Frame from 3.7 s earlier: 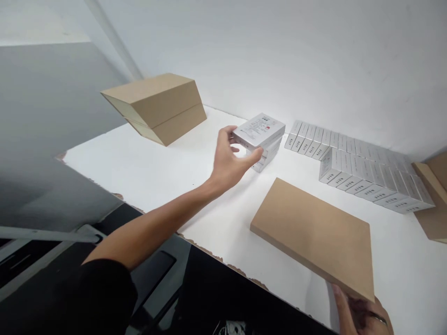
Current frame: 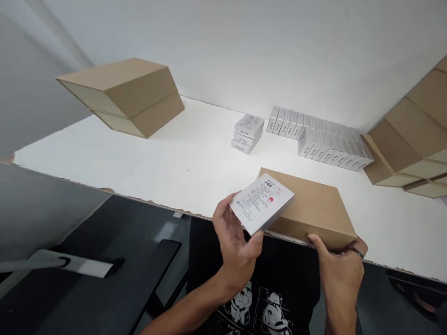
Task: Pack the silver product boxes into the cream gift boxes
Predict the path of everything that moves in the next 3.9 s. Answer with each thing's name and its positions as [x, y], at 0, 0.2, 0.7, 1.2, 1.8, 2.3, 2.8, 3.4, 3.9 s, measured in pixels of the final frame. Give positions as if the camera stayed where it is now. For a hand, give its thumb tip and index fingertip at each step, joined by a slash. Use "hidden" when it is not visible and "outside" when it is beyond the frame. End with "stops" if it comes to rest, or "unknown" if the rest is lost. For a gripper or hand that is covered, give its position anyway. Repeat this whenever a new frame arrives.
cream gift box with hinged lid: [307, 209] [309, 206] [303, 204] [294, 202] [296, 200] [300, 203] [306, 207] [299, 208] [302, 220]
silver product box: [262, 203] [265, 203] [271, 211] [240, 215] [244, 234] [258, 223] [303, 194] [314, 187] [326, 201]
left hand: [261, 226]/[233, 198] [266, 227]/[238, 202] [254, 244]/[235, 208] [205, 243]/[223, 219] [224, 227]/[240, 218] [283, 293]/[272, 211] [309, 228]/[303, 191] [309, 216]/[308, 176] [304, 201]/[342, 188]

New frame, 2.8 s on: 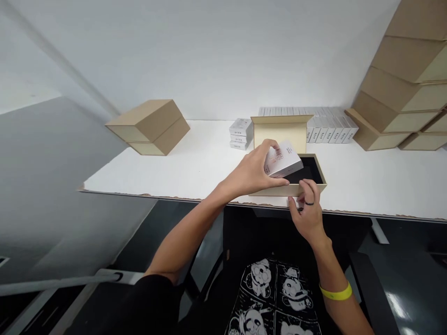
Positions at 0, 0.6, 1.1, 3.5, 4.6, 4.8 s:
cream gift box with hinged lid: [293, 174] [287, 176] [285, 178] [285, 174] stops
silver product box: [284, 160] [295, 155] [307, 164] [265, 176] hidden hidden
silver product box: [241, 126] [241, 126] [241, 126] [240, 114] [271, 173] [267, 178]
left hand: [290, 182]/[280, 155] [291, 176]/[287, 147] [288, 168]/[313, 148] [233, 101]/[236, 111] [273, 198]/[284, 174] [274, 197]/[283, 175]
right hand: [292, 197]/[298, 181] [293, 198]/[301, 181] [323, 188]/[330, 177] [295, 187]/[296, 187] [295, 186]/[299, 189] [284, 184]/[293, 187]

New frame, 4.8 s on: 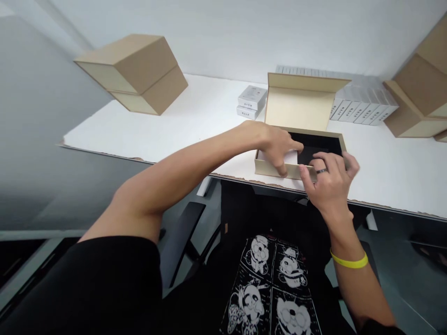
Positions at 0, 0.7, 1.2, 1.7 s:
cream gift box with hinged lid: [303, 152] [298, 151] [292, 157] [295, 157]
silver product box: [252, 97] [252, 97] [255, 97] [292, 110]
left hand: [286, 178]/[296, 154] [286, 95]/[278, 100] [264, 105]/[243, 84] [274, 123]/[278, 91]
right hand: [301, 165]/[308, 169] [289, 165]/[305, 170] [308, 135]/[314, 131] [301, 140]/[311, 143]

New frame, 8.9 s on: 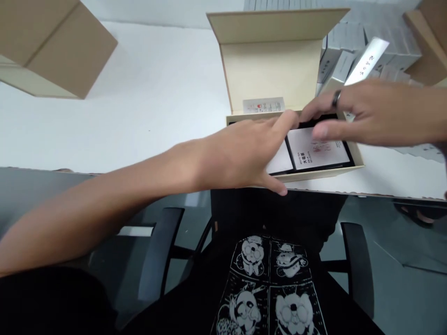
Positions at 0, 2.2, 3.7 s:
cream gift box with hinged lid: [293, 141] [284, 143] [283, 144]
silver product box: [276, 158] hidden [254, 154]
silver product box: [318, 149] [310, 159] [306, 156]
right hand: [304, 126]/[301, 116] [310, 185]/[286, 152] [306, 179]/[284, 155]

